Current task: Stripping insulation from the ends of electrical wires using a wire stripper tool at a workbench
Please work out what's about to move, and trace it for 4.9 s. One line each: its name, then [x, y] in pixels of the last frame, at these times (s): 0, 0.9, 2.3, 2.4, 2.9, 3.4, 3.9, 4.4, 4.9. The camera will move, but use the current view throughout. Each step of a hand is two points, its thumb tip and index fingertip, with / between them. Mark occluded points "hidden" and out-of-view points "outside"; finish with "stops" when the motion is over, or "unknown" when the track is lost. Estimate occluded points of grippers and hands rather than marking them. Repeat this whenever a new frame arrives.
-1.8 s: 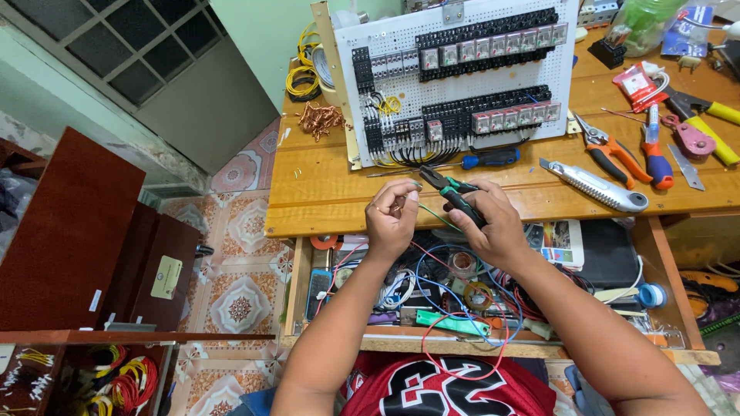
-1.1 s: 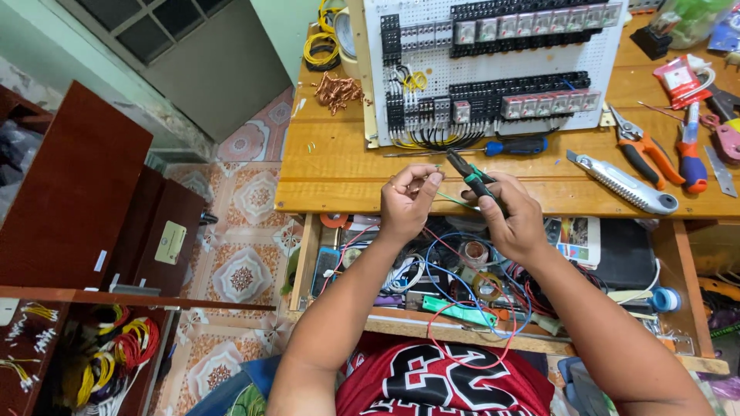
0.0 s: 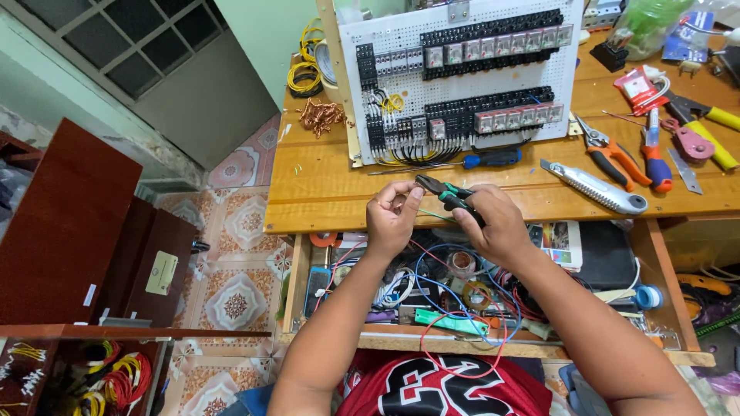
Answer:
green and black pliers: [451, 196] [447, 197] [455, 183] [454, 184] [453, 181] [520, 125] [439, 146] [326, 167] [324, 160]
thin green wire: [435, 215] [428, 217] [439, 193] [436, 192] [434, 183] [504, 261] [374, 233] stops
left hand: [418, 191]/[420, 190] [399, 191]/[413, 203] [468, 234]/[463, 250] [458, 240]/[455, 252] [417, 212]/[434, 236] [529, 362]/[524, 352] [294, 200]/[318, 216] [222, 224]/[243, 235] [238, 215]/[259, 227]
right hand: [458, 211]/[466, 209] [452, 208]/[465, 213] [459, 194]/[471, 204] [457, 197]/[468, 206] [454, 195]/[464, 204] [523, 143]/[523, 168] [446, 163]/[462, 171] [329, 178]/[346, 173] [329, 172]/[339, 167]

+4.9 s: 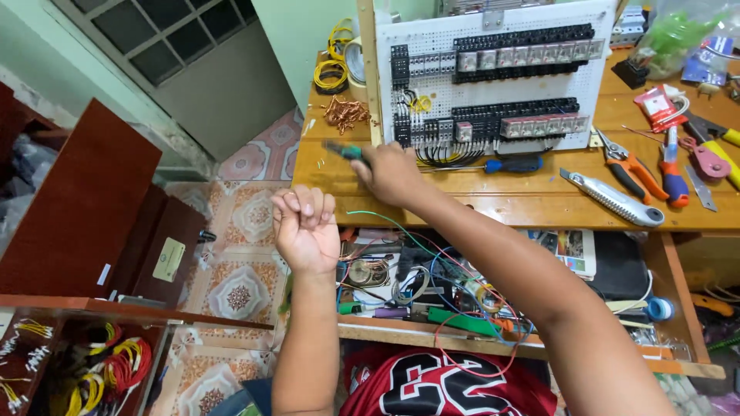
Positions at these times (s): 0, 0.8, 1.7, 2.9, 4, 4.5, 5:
green and black pliers: [350, 153] [386, 181] [560, 170] [499, 181] [482, 191] [481, 196] [509, 177]
thin green wire: [395, 224] [379, 210] [500, 206] [482, 216] [477, 231] [473, 216] [493, 234]
left hand: [274, 197]/[293, 210] [299, 189]/[318, 205] [491, 213]/[473, 213] [484, 215]/[461, 213] [445, 181]/[427, 194] [455, 183]/[436, 195] [485, 216]/[472, 226]
right hand: [355, 164]/[364, 161] [388, 218]/[390, 201] [529, 193]/[549, 205] [486, 207]/[500, 212] [481, 212]/[500, 209] [485, 211]/[503, 213] [498, 194]/[510, 188]

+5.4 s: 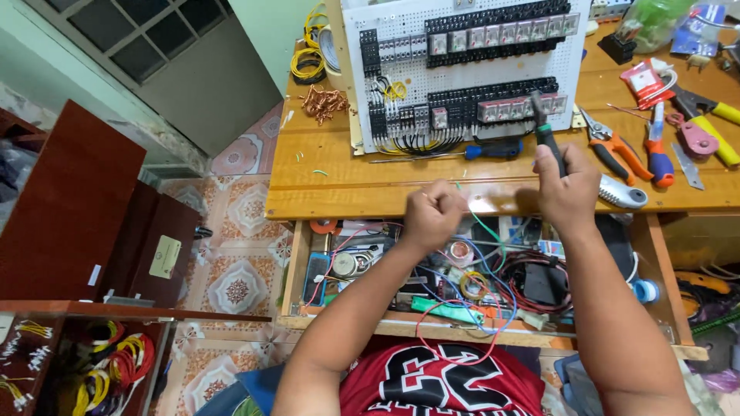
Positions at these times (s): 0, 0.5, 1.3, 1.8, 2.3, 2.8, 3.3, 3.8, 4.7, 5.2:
green and black pliers: [545, 133] [364, 151] [323, 144] [417, 131] [485, 167] [481, 186] [453, 211] [462, 191] [470, 186] [464, 187]
thin green wire: [482, 224] [470, 232] [468, 225] [467, 221] [473, 197] [469, 198] [450, 195] [451, 199] [458, 195] [452, 197]
left hand: [464, 199]/[468, 202] [424, 186]/[416, 203] [425, 186]/[418, 202] [432, 184]/[416, 200] [448, 198]/[421, 210] [459, 207]/[428, 215] [448, 190]/[434, 205] [450, 187]/[427, 208] [462, 194]/[428, 205] [451, 191]/[425, 201]
right hand: [540, 146]/[539, 165] [370, 166]/[382, 157] [329, 162]/[337, 149] [415, 153]/[434, 150] [470, 188]/[488, 193] [477, 198]/[494, 204] [464, 217]/[472, 219] [461, 202]/[472, 207] [459, 197]/[475, 208] [452, 198]/[467, 207]

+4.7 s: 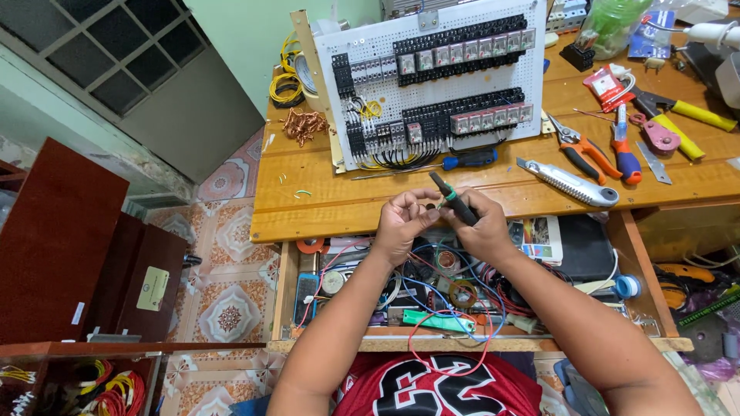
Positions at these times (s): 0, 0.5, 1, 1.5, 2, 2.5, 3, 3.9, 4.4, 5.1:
thin green wire: [441, 208] [435, 210] [430, 221] [416, 225] [409, 237] [407, 241] [407, 243] [405, 236] [410, 236] [413, 233]
left hand: [443, 207]/[412, 220] [434, 205]/[409, 216] [409, 189]/[389, 206] [405, 184]/[382, 207] [411, 187]/[391, 217] [414, 190]/[397, 215] [414, 191]/[393, 217] [411, 189]/[391, 216] [407, 190]/[391, 215] [408, 192]/[405, 201]

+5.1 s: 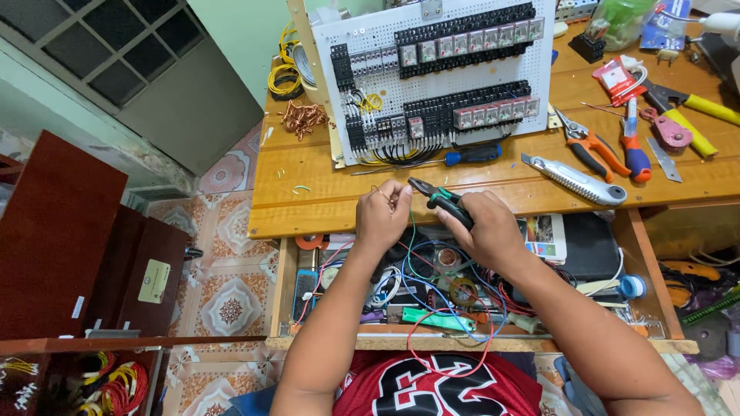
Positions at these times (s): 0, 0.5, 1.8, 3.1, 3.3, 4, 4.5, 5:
green and black pliers: [441, 200] [440, 198] [317, 194] [469, 179] [470, 179] [476, 178] stops
thin green wire: [413, 231] [412, 238] [336, 268] [428, 223] [441, 211] [472, 200] [456, 209] [455, 220]
left hand: [408, 190]/[405, 199] [410, 192]/[406, 208] [295, 264]/[293, 261] [404, 189]/[407, 196] [412, 179]/[414, 186] [458, 197]/[458, 196] [460, 206]/[463, 203] [448, 209]/[455, 211]
right hand: [442, 214]/[462, 214] [440, 212]/[458, 214] [323, 212]/[332, 198] [470, 194]/[489, 187] [473, 193]/[491, 188] [471, 198]/[464, 192] [460, 205]/[460, 191] [459, 205]/[451, 200]

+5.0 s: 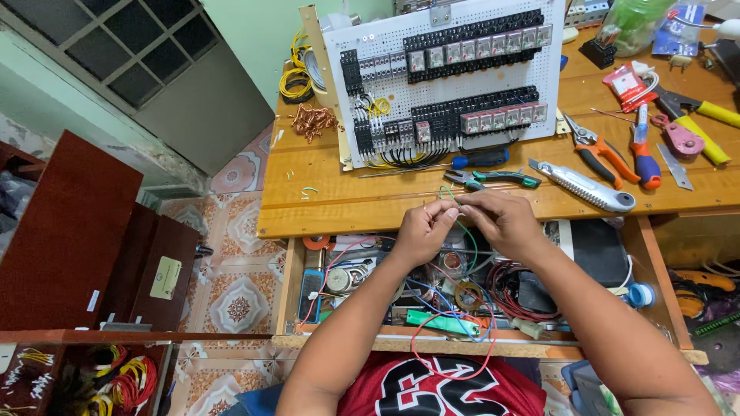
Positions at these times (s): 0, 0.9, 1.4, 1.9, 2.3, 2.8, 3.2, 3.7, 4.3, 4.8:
green and black pliers: [483, 181] [483, 181] [483, 181] [483, 181] [483, 181] [476, 184] [479, 182] [476, 191] [451, 197] [448, 195]
thin green wire: [460, 222] [449, 208] [450, 209] [448, 204] [443, 197] [454, 225] [452, 227] [433, 223] stops
left hand: [453, 211]/[461, 212] [455, 217]/[460, 212] [444, 210]/[445, 205] [445, 210]/[450, 205] [451, 213]/[451, 204] [434, 203]/[442, 201] [420, 195]/[429, 193] [408, 190]/[417, 185] [411, 191]/[417, 186] [417, 194]/[424, 189]
right hand: [464, 207]/[457, 201] [462, 206]/[458, 206] [452, 210]/[449, 206] [455, 206]/[450, 200] [456, 206]/[454, 199] [476, 201]/[493, 184] [486, 191]/[494, 183] [482, 183]/[478, 200] [453, 217]/[464, 204] [451, 212]/[461, 201]

